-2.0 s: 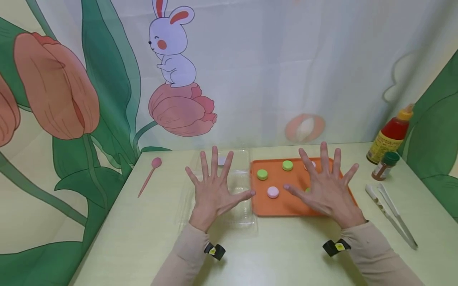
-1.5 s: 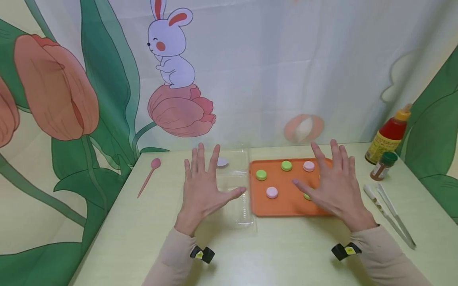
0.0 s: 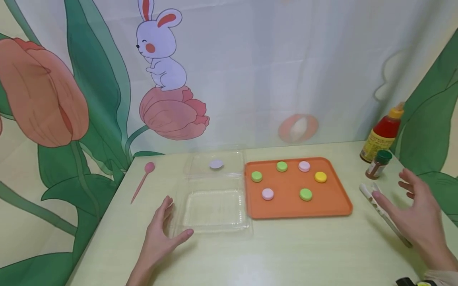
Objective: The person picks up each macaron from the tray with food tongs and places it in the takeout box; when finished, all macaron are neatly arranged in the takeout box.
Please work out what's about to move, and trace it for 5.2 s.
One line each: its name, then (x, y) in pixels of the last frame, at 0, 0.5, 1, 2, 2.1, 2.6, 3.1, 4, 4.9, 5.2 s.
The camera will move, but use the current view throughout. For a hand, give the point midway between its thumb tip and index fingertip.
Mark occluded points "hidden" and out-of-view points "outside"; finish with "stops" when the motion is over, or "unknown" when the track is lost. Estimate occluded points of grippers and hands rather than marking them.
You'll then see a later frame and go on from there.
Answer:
white food tongs: (384, 212) (384, 212) (384, 212) (383, 195) (378, 193) (339, 191) (327, 199) (323, 203) (322, 203) (322, 199)
right hand: (375, 178) (380, 197) (376, 208) (372, 195) (368, 194) (334, 191) (321, 197) (316, 195) (318, 205) (319, 202)

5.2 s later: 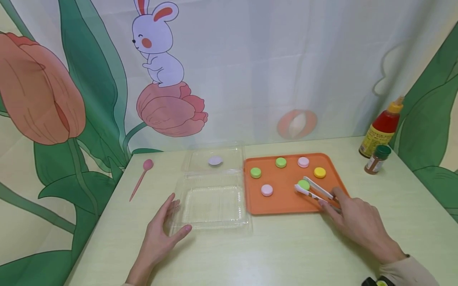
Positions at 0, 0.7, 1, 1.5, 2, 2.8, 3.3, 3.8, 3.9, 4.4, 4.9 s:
white food tongs: (321, 195) (306, 173) (281, 167) (247, 166) (219, 172) (210, 191) (212, 196) stops
green macaron: (303, 186) (288, 165) (264, 160) (228, 159) (201, 167) (194, 189) (197, 195) stops
right hand: (318, 198) (305, 178) (284, 172) (251, 170) (226, 175) (214, 191) (214, 194) (216, 197) (216, 196) (210, 192) (214, 194)

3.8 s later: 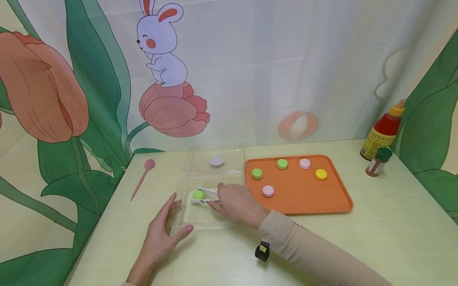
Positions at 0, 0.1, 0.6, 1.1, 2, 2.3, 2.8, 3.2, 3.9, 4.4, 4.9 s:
white food tongs: (214, 197) (214, 197) (213, 197) (212, 197) (224, 178) (238, 168) (272, 158) (301, 154) (338, 156) (346, 164) (343, 175)
right hand: (218, 197) (217, 196) (212, 192) (216, 194) (231, 177) (246, 168) (274, 162) (298, 159) (333, 159) (340, 167) (337, 175)

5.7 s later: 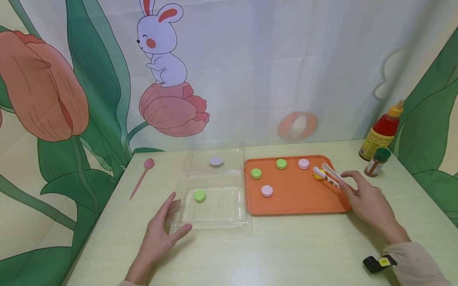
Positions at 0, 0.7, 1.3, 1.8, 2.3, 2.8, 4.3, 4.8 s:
white food tongs: (338, 180) (335, 183) (336, 181) (334, 175) (318, 164) (283, 155) (232, 181) (230, 187)
yellow macaron: (319, 174) (320, 173) (320, 170) (318, 165) (302, 153) (266, 145) (215, 174) (213, 183)
right hand: (331, 177) (329, 183) (331, 183) (329, 179) (315, 167) (282, 162) (236, 184) (234, 187)

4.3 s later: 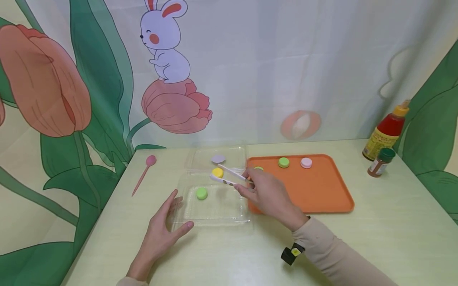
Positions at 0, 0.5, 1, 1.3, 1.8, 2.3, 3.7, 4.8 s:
white food tongs: (234, 179) (233, 185) (233, 190) (235, 192) (235, 192) (234, 193) (235, 187) (288, 162)
yellow macaron: (218, 172) (215, 181) (216, 188) (219, 191) stops
right hand: (239, 182) (237, 186) (236, 189) (236, 191) (232, 187) (234, 187) (239, 184) (286, 167)

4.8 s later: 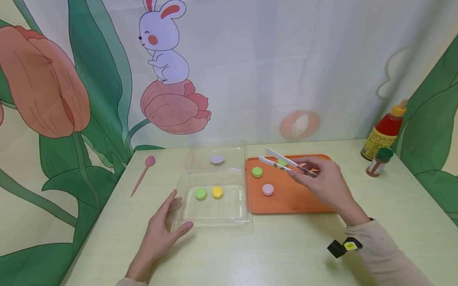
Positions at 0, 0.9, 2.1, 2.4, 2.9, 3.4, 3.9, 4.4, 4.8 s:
white food tongs: (286, 162) (326, 155) (323, 167) (322, 169) (319, 171) (319, 171) (319, 167) (311, 157) (288, 157)
pink macaron: (305, 163) (305, 163) (305, 163) (305, 163) (305, 163) (304, 163) (304, 158) (293, 147) (271, 148)
right hand: (285, 167) (322, 157) (315, 163) (314, 169) (315, 169) (314, 172) (316, 170) (307, 162) (289, 164)

